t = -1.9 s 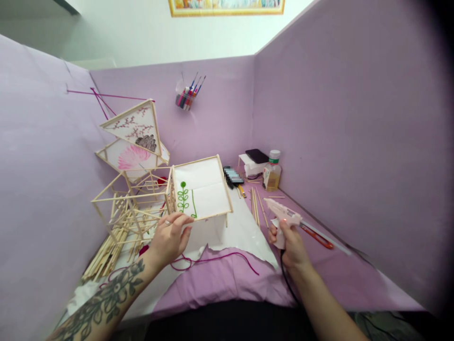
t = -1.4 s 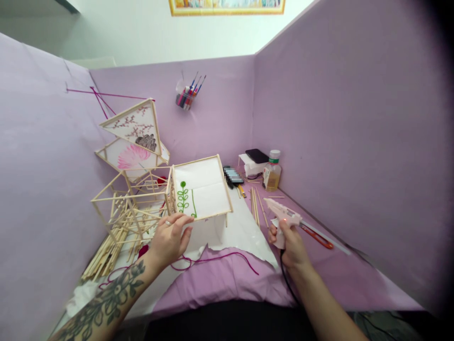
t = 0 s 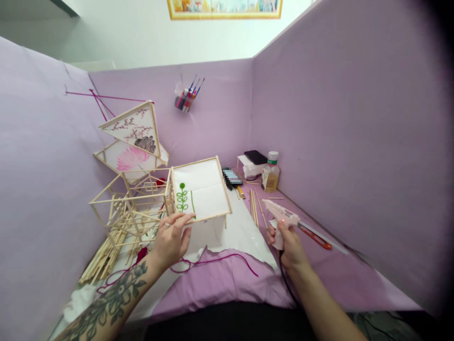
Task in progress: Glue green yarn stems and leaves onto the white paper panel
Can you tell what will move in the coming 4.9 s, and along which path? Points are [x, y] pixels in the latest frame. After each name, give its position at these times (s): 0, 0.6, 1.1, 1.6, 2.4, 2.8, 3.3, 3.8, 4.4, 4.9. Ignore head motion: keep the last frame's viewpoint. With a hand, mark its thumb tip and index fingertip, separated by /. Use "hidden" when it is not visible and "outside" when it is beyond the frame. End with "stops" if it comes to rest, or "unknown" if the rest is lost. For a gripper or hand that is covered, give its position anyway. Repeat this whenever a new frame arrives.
pink hot glue gun: [281, 217] [280, 217] [277, 218] [271, 217] [262, 210] stops
left hand: [187, 227]/[192, 215] [183, 248]/[183, 250] [184, 244]/[184, 245] [170, 253]/[173, 255] [168, 230]/[182, 233] [106, 279]/[101, 264] [136, 264]/[139, 265] [161, 239]/[161, 231] [165, 240]/[166, 230] [166, 238]/[170, 233]
right hand: [276, 220]/[277, 225] [276, 221]/[277, 226] [273, 222]/[273, 224] [270, 222]/[270, 224] [266, 204]/[268, 210] [280, 214]/[283, 217] [279, 237]/[280, 236] [281, 245]/[282, 246] [279, 251]/[278, 251] [273, 253]/[272, 257]

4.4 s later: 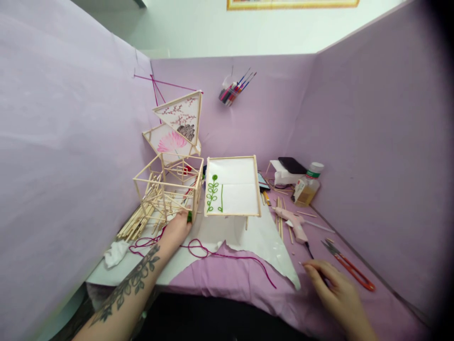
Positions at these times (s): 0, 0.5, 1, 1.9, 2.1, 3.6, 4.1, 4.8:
green yarn ball: [189, 217] [190, 217] [198, 233] [204, 235] [192, 230] [175, 235] stops
left hand: [188, 222]/[190, 212] [190, 220]/[193, 216] [204, 243]/[207, 220] [205, 240]/[207, 227] [192, 235]/[195, 222] [239, 253]/[243, 254] [237, 251]/[241, 252] [231, 241]/[232, 241]
right hand: [307, 268]/[304, 268] [299, 268]/[296, 271] [242, 269]/[235, 261] [239, 245]/[241, 250] [243, 244]/[250, 243] unknown

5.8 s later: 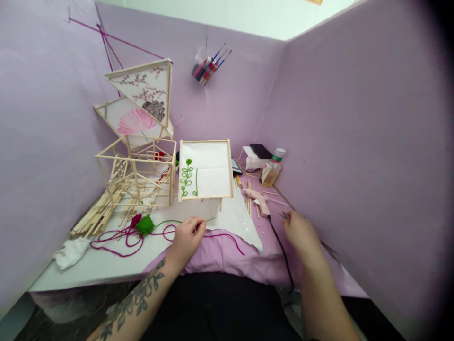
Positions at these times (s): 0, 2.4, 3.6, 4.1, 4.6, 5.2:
red-handled thread snips: [285, 217] [277, 215] [289, 233] stops
short green yarn piece: hidden [200, 222] [209, 217] [207, 217] [204, 216] [210, 224]
left hand: [203, 224]/[205, 225] [190, 219]/[186, 207] [208, 217]/[206, 220] [201, 221]/[197, 217] [203, 220]/[198, 216] [210, 226]/[203, 223]
right hand: [283, 219]/[283, 217] [273, 219]/[273, 213] unknown

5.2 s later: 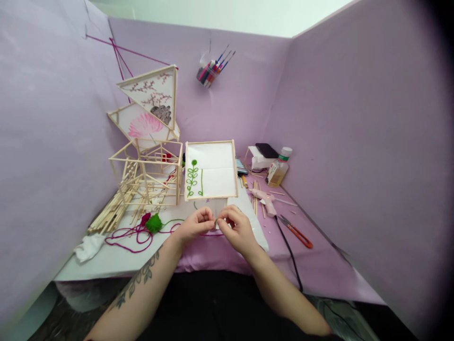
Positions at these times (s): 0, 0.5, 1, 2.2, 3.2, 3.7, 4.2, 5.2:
short green yarn piece: [216, 222] [231, 207] [213, 217] [213, 224] [216, 217] stops
left hand: [215, 224]/[209, 221] [214, 218]/[214, 220] [213, 216]/[214, 218] [212, 229]/[210, 230] [216, 220]/[218, 221] [214, 219]/[215, 225] stops
right hand: [220, 219]/[219, 224] [234, 212]/[230, 212] [217, 223]/[212, 222] [216, 223]/[213, 223] [221, 217]/[217, 218] [221, 218]/[217, 218] stops

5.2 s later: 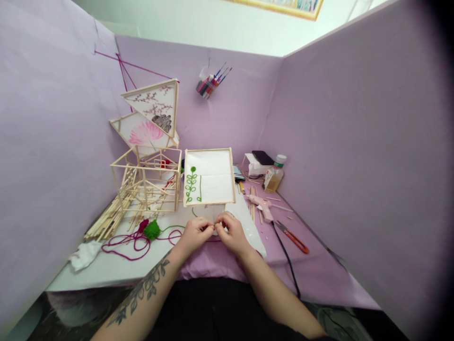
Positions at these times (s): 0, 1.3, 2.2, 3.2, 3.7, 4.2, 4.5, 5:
pink hot glue gun: [262, 205] [238, 199] [225, 202] [223, 201] [223, 202] [247, 190] [263, 182] [260, 204]
short green yarn piece: [214, 225] [210, 222] [211, 223] [211, 223] [211, 223] [208, 220] [207, 217] [206, 216]
left hand: [212, 226]/[214, 233] [208, 224]/[212, 228] [208, 225]/[211, 229] [208, 225]/[211, 230] [208, 225]/[210, 231] [206, 222]/[208, 225] [205, 219]/[207, 221] [204, 218]/[207, 220]
right hand: [218, 225]/[217, 227] [230, 210]/[231, 206] [216, 216]/[217, 216] [215, 214]/[219, 218] [216, 215]/[218, 219] unknown

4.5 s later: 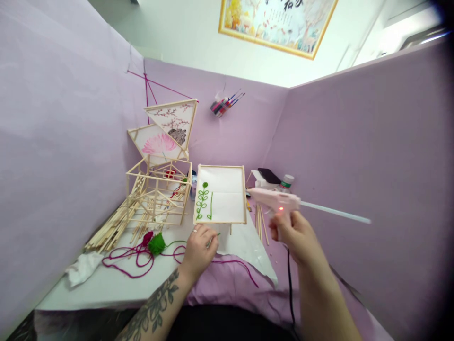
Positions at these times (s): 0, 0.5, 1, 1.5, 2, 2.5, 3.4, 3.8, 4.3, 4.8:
pink hot glue gun: [279, 202] [269, 223] [270, 228] stops
short green yarn piece: [218, 234] [217, 233] [221, 238] [223, 237] [228, 242] [228, 243] [226, 243] [225, 243] stops
left hand: [216, 235]/[218, 238] [215, 235]/[217, 237] [218, 238]/[221, 241] [219, 241]/[223, 241] [222, 246]/[227, 245] [225, 246]/[228, 243] [224, 246]/[227, 247] [223, 245]/[226, 247] stops
right hand: [271, 213]/[268, 210] [268, 225]/[270, 235] [231, 254]/[220, 242] [231, 249]/[219, 238] [233, 242]/[230, 246] [230, 242]/[231, 246] [231, 246]/[227, 244] [230, 246]/[227, 245] [228, 246]/[225, 242] [228, 245]/[222, 241]

